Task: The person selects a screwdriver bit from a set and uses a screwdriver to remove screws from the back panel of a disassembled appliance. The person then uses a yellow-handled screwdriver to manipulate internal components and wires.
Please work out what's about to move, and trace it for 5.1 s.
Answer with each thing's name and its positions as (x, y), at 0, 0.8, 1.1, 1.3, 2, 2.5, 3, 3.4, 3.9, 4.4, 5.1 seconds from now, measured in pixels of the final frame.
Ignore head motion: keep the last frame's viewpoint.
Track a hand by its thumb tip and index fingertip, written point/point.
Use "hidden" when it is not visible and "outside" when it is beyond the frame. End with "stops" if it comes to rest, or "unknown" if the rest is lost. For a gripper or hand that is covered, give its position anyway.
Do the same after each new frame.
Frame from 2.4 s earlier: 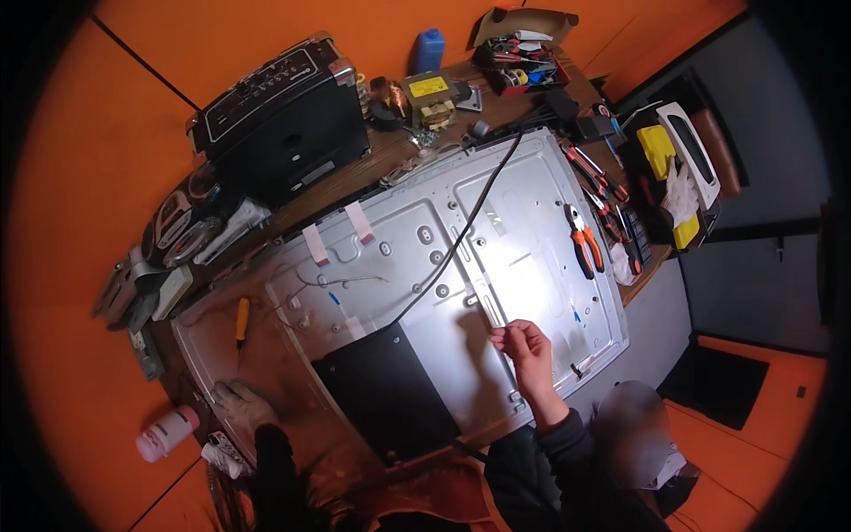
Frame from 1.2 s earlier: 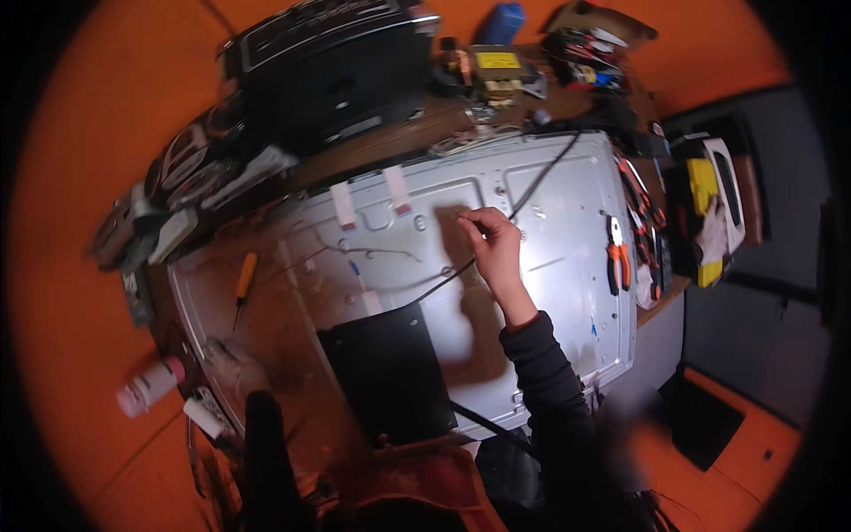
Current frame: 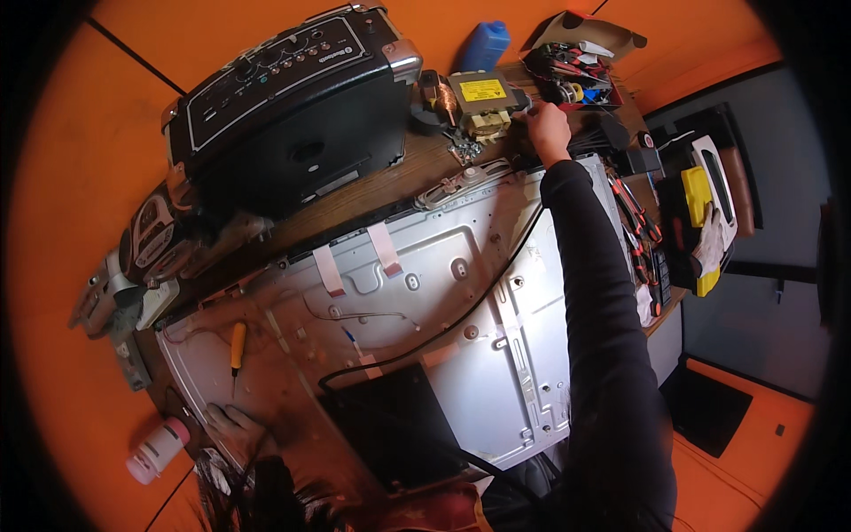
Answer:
small square tray: (523, 109) (523, 113) (554, 123) (478, 157) (168, 358) (170, 363) stops
yellow-handled screwdriver: (237, 360) (237, 360) (237, 360) (237, 360) (237, 360) (237, 360) (237, 360) (237, 360) (245, 355) (177, 366) (145, 356)
left hand: (232, 414)/(223, 411) (229, 411)/(208, 406) (234, 401)/(219, 401) (241, 401)/(224, 398) (249, 413)/(224, 397) (254, 415)/(227, 400) (255, 412)/(227, 393) (248, 413)/(223, 397) (248, 415)/(224, 399) (252, 419)/(225, 401) (255, 420)/(224, 400)
right hand: (520, 115)/(528, 112) (521, 119)/(538, 122) (565, 130)/(578, 135) (605, 133)/(599, 137) (179, 345)/(193, 338) (168, 348)/(173, 342) (255, 178)/(256, 143) (394, 442)/(398, 434) (262, 321)/(288, 328) (207, 326)/(214, 317) (158, 329)/(164, 315)

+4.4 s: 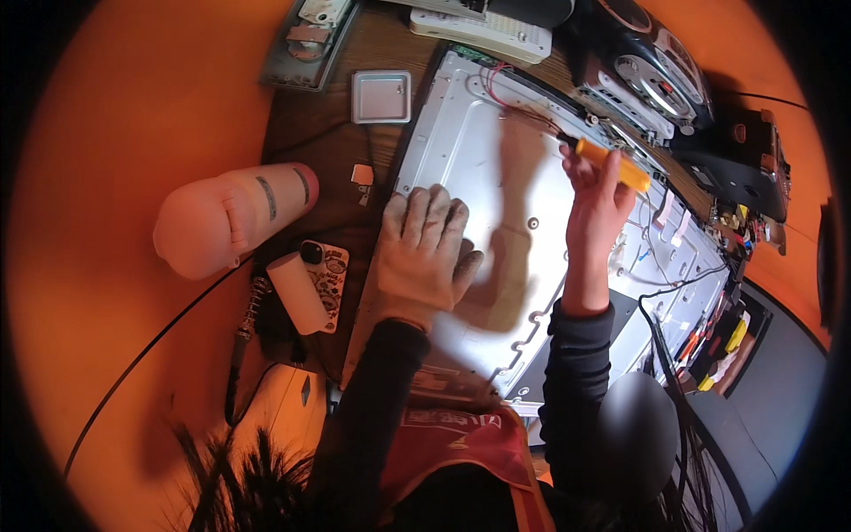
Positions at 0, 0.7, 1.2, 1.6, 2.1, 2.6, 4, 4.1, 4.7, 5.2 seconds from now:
yellow-handled screwdriver: (588, 150) (515, 74) (504, 70) (502, 64) (504, 64) (487, 51) (486, 48) (493, 28) (459, 46) (485, 44)
right hand: (611, 151)/(594, 142) (521, 67)/(538, 68) (502, 61)/(527, 59) (501, 53)/(529, 49) (503, 56)/(528, 50) (488, 45)/(510, 20) outside/(530, 14) outside/(511, 5) (470, 17)/(503, 39) (515, 37)/(502, 19)

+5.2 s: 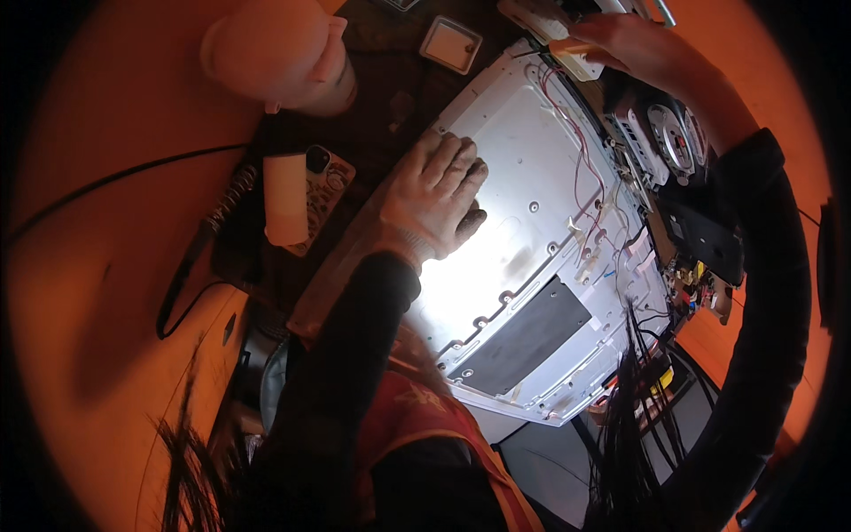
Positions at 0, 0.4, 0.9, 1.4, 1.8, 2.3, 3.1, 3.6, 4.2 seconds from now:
yellow-handled screwdriver: (561, 47) (557, 43) (567, 58) (562, 44) (557, 44) (576, 50) (586, 53) (584, 48) (572, 34)
right hand: (582, 53)/(577, 35) (564, 41)/(576, 39) (579, 65)/(578, 49) (583, 56)/(568, 34) (571, 56)/(560, 40) (554, 64)/(548, 55) (553, 59)/(546, 52) (541, 47)/(533, 40) (523, 48)/(514, 44)

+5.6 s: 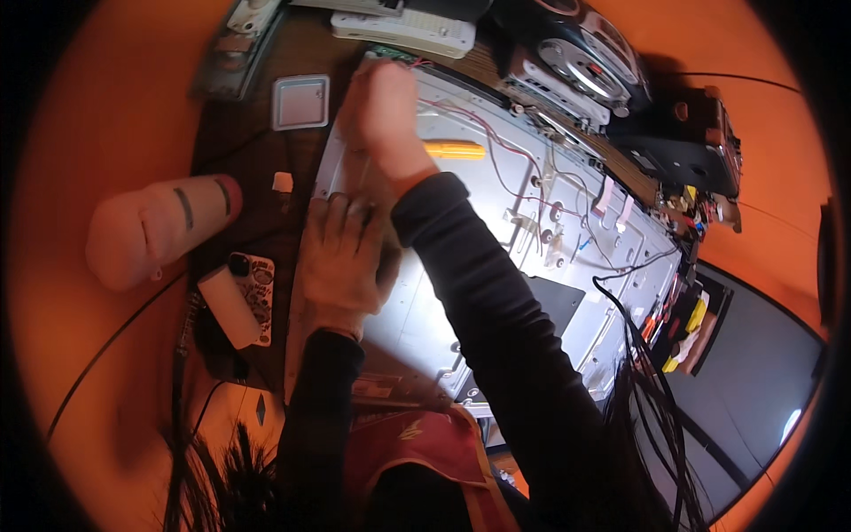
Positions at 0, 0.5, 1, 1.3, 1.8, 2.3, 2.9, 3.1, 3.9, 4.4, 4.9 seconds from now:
right hand: (358, 76)/(365, 81) (357, 87)/(359, 86) (355, 88)/(354, 80) (357, 90)/(352, 83) (348, 84)/(352, 74) (358, 85)/(352, 75) (366, 79)/(369, 79) (369, 78)/(364, 71) (368, 77)/(374, 67) (368, 80)/(380, 74) (368, 74)/(376, 65)

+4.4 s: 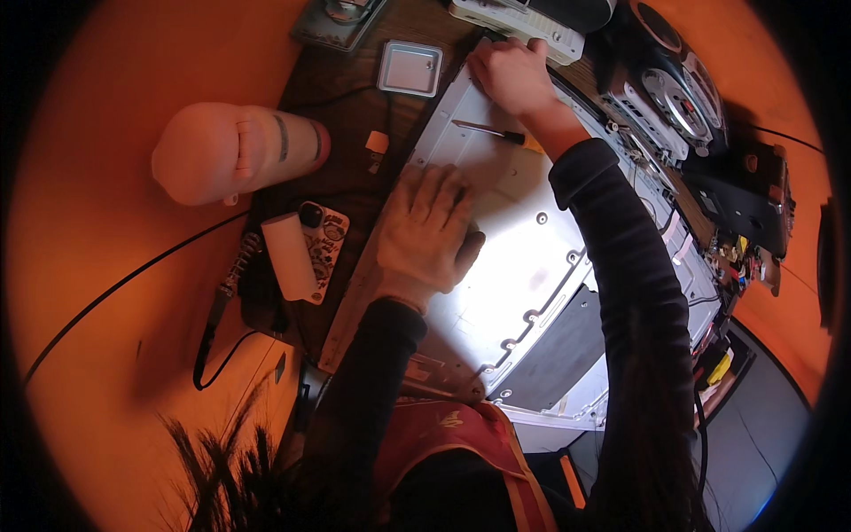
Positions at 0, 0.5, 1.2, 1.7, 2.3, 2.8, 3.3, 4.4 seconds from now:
yellow-handled screwdriver: (513, 137) (513, 137) (513, 137) (513, 137) (513, 137) (511, 165) (524, 177) (619, 208)
left hand: (474, 235)/(470, 191) (475, 233)/(471, 190) (478, 233)/(471, 192) (476, 235)/(472, 194) (471, 234)/(468, 193) (468, 230)/(467, 190) (469, 232)/(469, 190) (460, 223)/(464, 183)
right hand: (471, 65)/(483, 62) (474, 59)/(481, 52) (398, 45)/(399, 31) (379, 57)/(377, 45) (505, 138)/(516, 115) (538, 149)/(542, 148) (551, 176)/(570, 177) (635, 213)/(664, 229)

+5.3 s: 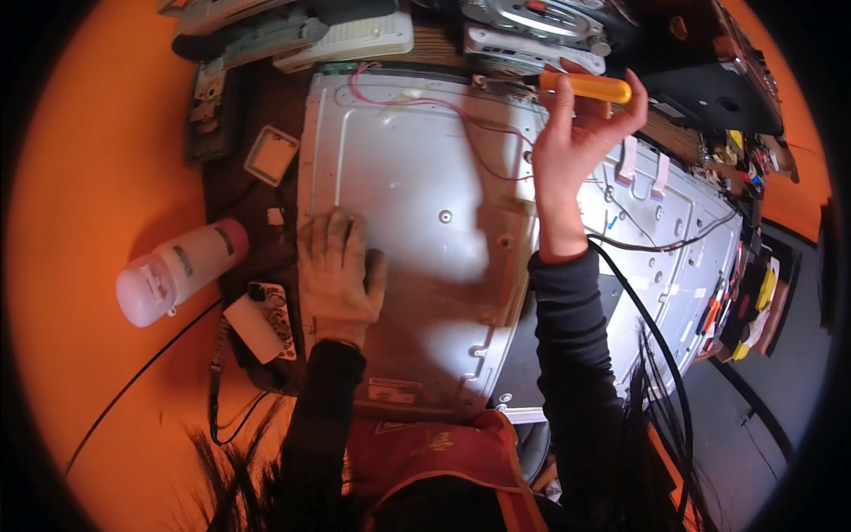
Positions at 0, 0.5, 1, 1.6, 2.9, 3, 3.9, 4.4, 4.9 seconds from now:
yellow-handled screwdriver: (556, 82) (517, 54) (513, 45) (522, 42) (532, 63) (532, 53) (531, 48) (538, 41) (487, 36)
left hand: (373, 253)/(359, 217) (372, 252)/(359, 217) (374, 253)/(360, 218) (378, 253)/(360, 219) (380, 256)/(360, 218) (381, 254)/(360, 217) (393, 252)/(366, 219) stops
right hand: (552, 78)/(618, 67) (545, 13)/(517, 9) (519, 29)/outside (530, 44)/(531, 9) (529, 42)/(539, 48) (526, 50)/(537, 49) (545, 38)/(538, 27) (532, 36)/(520, 17) (508, 41)/(490, 29)

